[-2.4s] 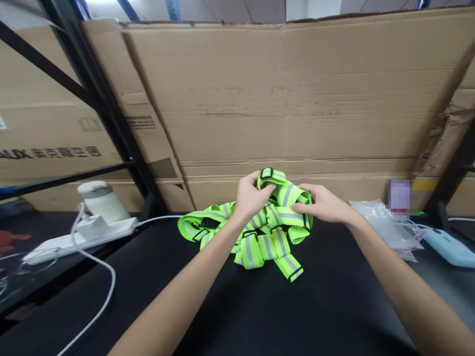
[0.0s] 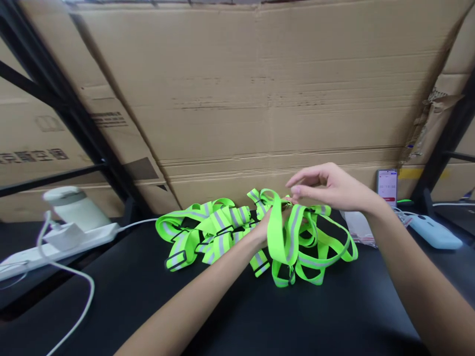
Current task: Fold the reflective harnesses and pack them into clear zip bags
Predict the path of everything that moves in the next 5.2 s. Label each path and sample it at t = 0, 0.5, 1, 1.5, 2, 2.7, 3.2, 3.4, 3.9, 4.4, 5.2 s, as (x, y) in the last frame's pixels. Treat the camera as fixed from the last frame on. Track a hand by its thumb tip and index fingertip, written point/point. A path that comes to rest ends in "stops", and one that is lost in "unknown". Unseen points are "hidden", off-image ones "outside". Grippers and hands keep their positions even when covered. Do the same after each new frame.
neon green reflective harness with black buckle: (306, 240) (299, 219) (318, 226) (316, 225) (332, 239) (325, 245) (323, 248) (320, 249) stops
right hand: (292, 193)/(287, 193) (307, 195)/(304, 177) (314, 181)/(310, 169) (321, 194)/(308, 177) (317, 197)/(306, 179) (316, 200)/(299, 199) (298, 205)/(310, 209) (294, 202)/(311, 206) (296, 196)/(293, 202) (293, 202)/(277, 194) (293, 194)/(289, 198)

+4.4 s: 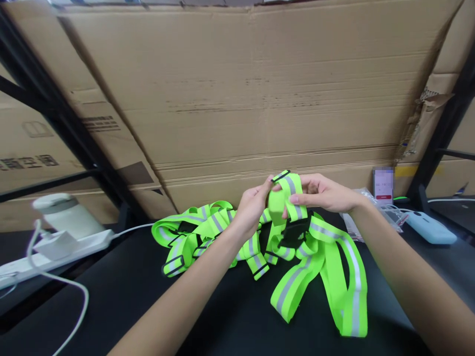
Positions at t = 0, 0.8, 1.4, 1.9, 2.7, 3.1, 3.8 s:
neon green reflective harness with black buckle: (314, 249) (317, 250) (311, 241) (291, 200) (308, 203) (309, 207) (293, 202)
left hand: (277, 175)/(282, 191) (309, 227)/(301, 216) (302, 199)/(289, 206) (285, 160)/(284, 165) (278, 162)/(271, 159) (267, 163)/(262, 151) (245, 162)/(244, 161)
right hand: (290, 203)/(274, 195) (290, 195)/(286, 199) (292, 171)/(301, 170) (283, 212)/(292, 169) (315, 186)/(303, 177) (314, 191)/(302, 183) (340, 184)/(323, 172)

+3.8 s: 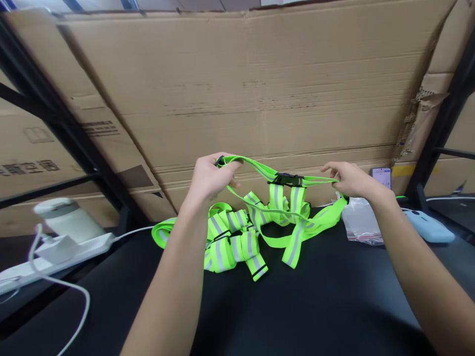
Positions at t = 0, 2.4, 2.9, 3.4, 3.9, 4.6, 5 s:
neon green reflective harness with black buckle: (291, 203) (289, 179) (309, 209) (312, 212) (307, 238) (304, 246) (304, 293)
left hand: (243, 164)/(242, 162) (111, 80)/(142, 113) (244, 150)/(244, 154) (240, 157)/(239, 163) (248, 186)/(241, 192) unknown

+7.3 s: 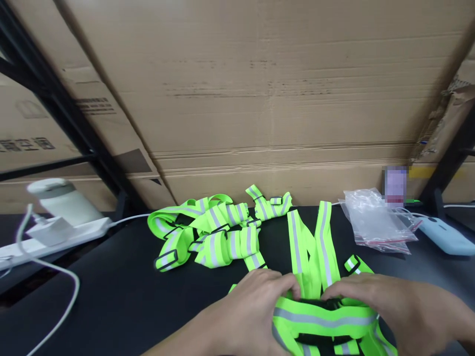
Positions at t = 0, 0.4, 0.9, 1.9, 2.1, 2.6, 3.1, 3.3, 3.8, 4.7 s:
neon green reflective harness with black buckle: (319, 292) (314, 256) (315, 241) (308, 240) (310, 240) (310, 242) (309, 244) (309, 244) (306, 243) (312, 247)
left hand: outside/(294, 304) (281, 277)/(293, 278) (289, 269)/(299, 266) (280, 275)/(290, 270) (277, 280)/(285, 264) (244, 250)/(232, 248) (241, 251)/(207, 263) (242, 256)/(211, 265) (242, 232)/(233, 228) (259, 275)/(265, 257)
right hand: outside/(324, 304) (350, 281)/(331, 278) (339, 269)/(320, 251) (331, 276)/(326, 256) (340, 264)/(339, 249) (346, 285)/(351, 267) (359, 296)/(359, 266) (362, 298)/(362, 271) (360, 272)/(344, 251) (368, 272)/(338, 237)

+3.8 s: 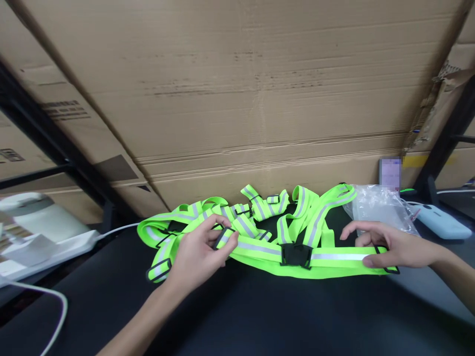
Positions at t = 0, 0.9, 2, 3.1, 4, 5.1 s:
neon green reflective harness with black buckle: (307, 240) (312, 244) (313, 258) (319, 261) stops
left hand: (240, 235)/(229, 231) (260, 277)/(265, 259) (277, 251)/(278, 244) (305, 282)/(310, 261) (322, 310)/(311, 280) (317, 307)/(315, 287)
right hand: (362, 266)/(344, 246) (369, 266)/(338, 232) (344, 259)/(338, 259) (334, 252)/(330, 266) (323, 269)/(326, 279) (320, 303)/(324, 290)

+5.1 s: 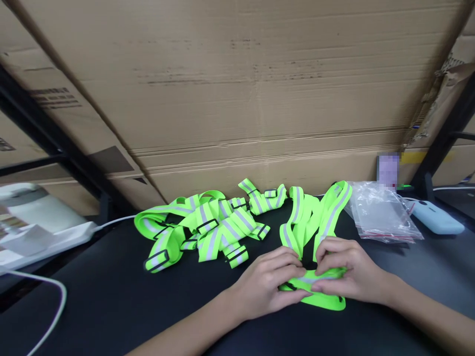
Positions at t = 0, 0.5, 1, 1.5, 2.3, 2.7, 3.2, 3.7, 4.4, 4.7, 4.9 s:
neon green reflective harness with black buckle: (314, 252) (313, 249) (312, 241) (309, 242) (311, 240) (310, 240) (305, 244) (305, 245) stops
left hand: (310, 298)/(309, 278) (309, 291)/(303, 264) (305, 273)/(304, 254) (308, 290)/(303, 260) (293, 273)/(301, 269) (296, 264)/(296, 247) (293, 253)/(292, 249) (292, 253)/(293, 249) (294, 253)/(292, 241) (290, 247)/(285, 234) (289, 245)/(283, 233)
right hand: (313, 294)/(318, 282) (319, 281)/(310, 272) (313, 276)/(307, 261) (315, 273)/(305, 263) (316, 293)/(305, 258) (315, 266)/(311, 242) (336, 268)/(314, 235) (327, 263)/(319, 242) (324, 256)/(312, 238) (332, 239)/(318, 230) (337, 249)/(316, 233)

